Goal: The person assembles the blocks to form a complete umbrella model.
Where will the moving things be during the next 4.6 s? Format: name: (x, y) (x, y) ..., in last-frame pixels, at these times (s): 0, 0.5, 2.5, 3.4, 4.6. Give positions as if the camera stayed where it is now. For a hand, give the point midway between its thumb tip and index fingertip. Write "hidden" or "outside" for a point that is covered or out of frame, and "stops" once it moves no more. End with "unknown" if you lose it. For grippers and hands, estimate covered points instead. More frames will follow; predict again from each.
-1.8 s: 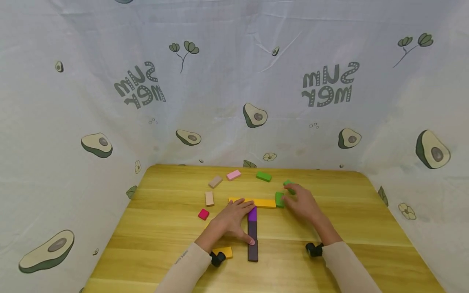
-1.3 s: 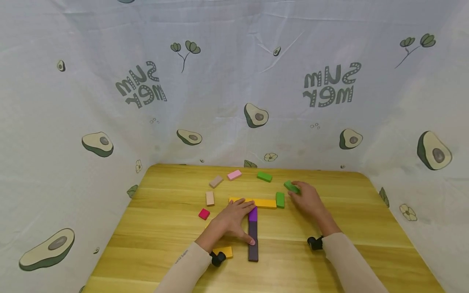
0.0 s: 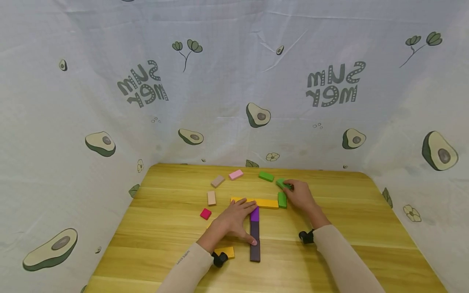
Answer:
green rectangular block: (283, 186) (276, 185) (274, 186) (273, 184) hidden
right hand: (293, 186) (285, 186) (286, 187) (284, 181) (273, 182)

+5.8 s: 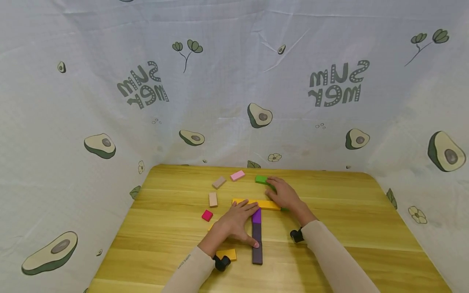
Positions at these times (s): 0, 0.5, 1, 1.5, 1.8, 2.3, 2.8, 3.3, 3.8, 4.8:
light beige wooden block: (213, 199) (213, 199) (213, 199) (213, 199) (213, 199) (213, 199) (213, 199) (213, 199) (214, 199) (227, 199)
right hand: (275, 187) (277, 186) (278, 187) (282, 193) stops

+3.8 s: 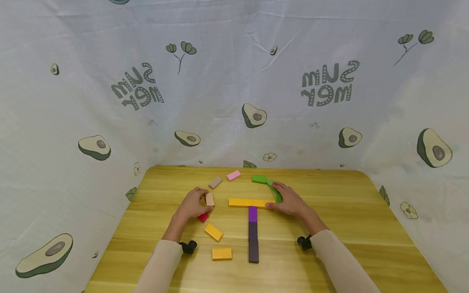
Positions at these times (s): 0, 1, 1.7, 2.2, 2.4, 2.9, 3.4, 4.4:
light beige wooden block: (210, 199) (223, 198) stops
left hand: (219, 201) (232, 200) (234, 200) (234, 200) (234, 200) (234, 200) (225, 187) (230, 183)

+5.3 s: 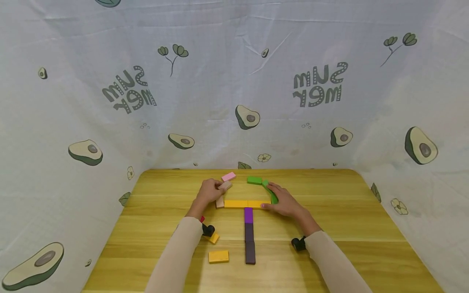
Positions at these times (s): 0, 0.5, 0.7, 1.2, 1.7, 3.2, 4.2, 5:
pink rectangular block: (229, 177) (229, 177) (229, 177) (229, 177) (229, 177) (229, 177) (228, 177) (217, 176)
left hand: (233, 187) (232, 187) (231, 187) (231, 187) (227, 193) (230, 188) (233, 178) (224, 179)

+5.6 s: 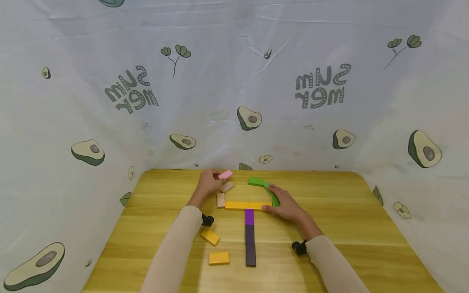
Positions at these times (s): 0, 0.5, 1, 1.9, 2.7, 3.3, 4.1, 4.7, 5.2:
pink rectangular block: (226, 175) (238, 175) (240, 180) stops
left hand: (232, 178) (244, 179) (246, 182) (247, 184) (242, 186) (237, 196) (238, 230) (241, 254) (236, 260)
right hand: (274, 198) (274, 197) (275, 198) (275, 197) (274, 197) (277, 202) (259, 235) unknown

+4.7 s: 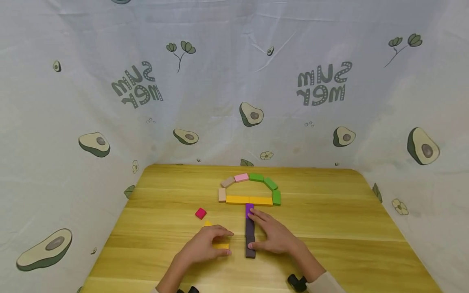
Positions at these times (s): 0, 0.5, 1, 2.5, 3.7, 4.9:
yellow rectangular block: (221, 247) (220, 249) (225, 254) (239, 264) hidden (239, 266)
left hand: (241, 246) (237, 252) (241, 257) (253, 270) unknown

